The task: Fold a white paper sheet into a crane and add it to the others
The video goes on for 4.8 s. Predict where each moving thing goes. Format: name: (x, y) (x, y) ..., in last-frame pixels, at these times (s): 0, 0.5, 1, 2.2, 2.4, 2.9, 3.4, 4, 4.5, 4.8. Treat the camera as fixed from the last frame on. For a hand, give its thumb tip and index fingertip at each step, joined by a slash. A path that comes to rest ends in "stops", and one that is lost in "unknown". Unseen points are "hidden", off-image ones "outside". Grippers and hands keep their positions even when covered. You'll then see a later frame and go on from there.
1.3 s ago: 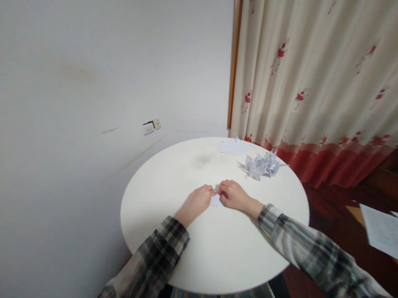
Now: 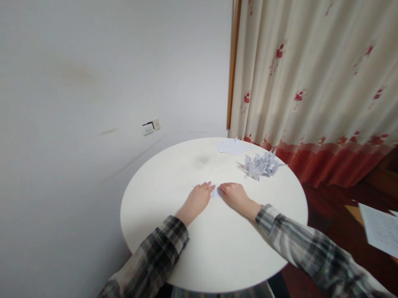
right hand: (224, 191)/(222, 194) (216, 199)/(213, 195) (217, 198)/(216, 198) (221, 192)/(218, 190) (221, 192)/(218, 190) (221, 191)/(219, 193) (217, 194)/(218, 193) (220, 193)/(218, 194) (223, 193)/(220, 196) (223, 190)/(219, 193)

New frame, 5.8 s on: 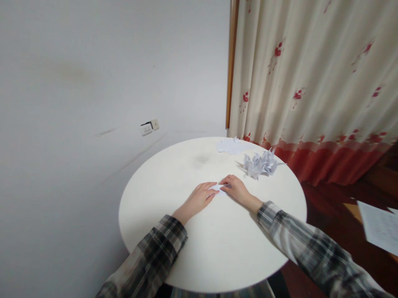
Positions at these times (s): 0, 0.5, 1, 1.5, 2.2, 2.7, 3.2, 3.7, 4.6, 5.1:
white paper being folded: (216, 187) (216, 188) (216, 188) (217, 187) (216, 186) (217, 187) (215, 188) (214, 191) (215, 200) (215, 201)
left hand: (214, 196)/(220, 193) (214, 196)/(220, 193) (215, 196)/(220, 193) (213, 196)/(220, 192) (212, 194)/(219, 189) (213, 194)/(219, 191) (211, 192)/(216, 190) (213, 195)/(218, 185) (212, 194)/(218, 186) (212, 191)/(211, 181)
right hand: (221, 188)/(221, 186) (221, 188)/(219, 186) (223, 188)/(220, 187) (223, 188)/(220, 187) (221, 189)/(220, 188) (222, 189)/(219, 190) (222, 192)/(215, 193) (217, 192)/(212, 195) (215, 199)/(212, 202) (214, 200)/(212, 202)

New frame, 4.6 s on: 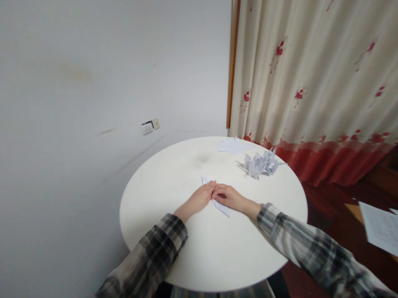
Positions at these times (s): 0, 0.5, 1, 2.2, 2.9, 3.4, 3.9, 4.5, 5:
left hand: (213, 193)/(218, 185) (213, 191)/(211, 180) (212, 189)/(212, 179) (214, 189)/(213, 177) (211, 185)/(216, 181) (213, 194)/(217, 191) (214, 190)/(215, 193) (215, 191)/(215, 192) (215, 189)/(214, 188)
right hand: (215, 198)/(212, 201) (215, 200)/(212, 201) (211, 200)/(213, 196) (223, 213)/(212, 201) (222, 195)/(213, 195) (225, 192)/(217, 189) (221, 199)/(216, 190) (219, 191)/(220, 193) (219, 187)/(220, 186)

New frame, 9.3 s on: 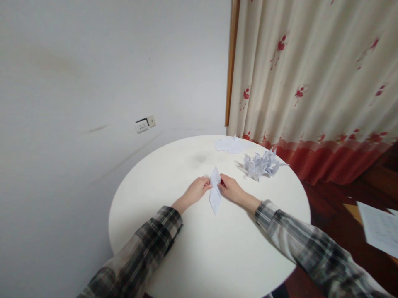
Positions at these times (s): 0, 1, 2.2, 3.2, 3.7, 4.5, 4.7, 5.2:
left hand: (211, 186)/(210, 188) (208, 188)/(211, 190) (206, 187)/(211, 188) (214, 185)/(211, 182) (214, 185)/(211, 184) (214, 183)/(213, 177) (213, 183)/(211, 177) (213, 183)/(210, 169)
right hand: (220, 185)/(219, 185) (220, 188)/(216, 187) (222, 188)/(216, 187) (219, 185)/(218, 172) (221, 185)/(212, 175) (220, 183)/(220, 176) (220, 183)/(219, 177) (219, 183)/(219, 170)

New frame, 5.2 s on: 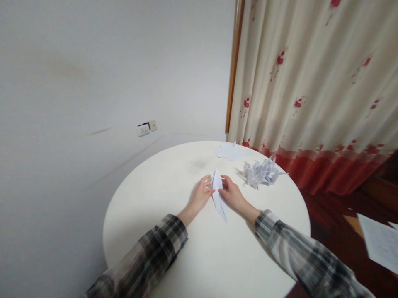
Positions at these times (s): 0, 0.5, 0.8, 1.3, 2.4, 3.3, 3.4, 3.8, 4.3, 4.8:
white paper being folded: (218, 194) (218, 198) (217, 198) (221, 195) (217, 187) (216, 189) (216, 187) (215, 175) (216, 176) (211, 179)
left hand: (214, 190)/(210, 176) (216, 186)/(218, 185) (216, 186)/(216, 186) (219, 189)/(215, 178) (216, 188)/(213, 182) (214, 185)/(215, 183) (214, 185)/(216, 183) (214, 185)/(215, 180) (217, 186)/(217, 184) (211, 184)/(206, 185)
right hand: (220, 190)/(219, 177) (217, 189)/(223, 191) (219, 186)/(222, 191) (222, 181)/(224, 187) (220, 183)/(220, 183) (221, 184)/(217, 182) (221, 184)/(217, 182) (221, 183)/(217, 180) (222, 182)/(223, 178) (219, 188)/(221, 181)

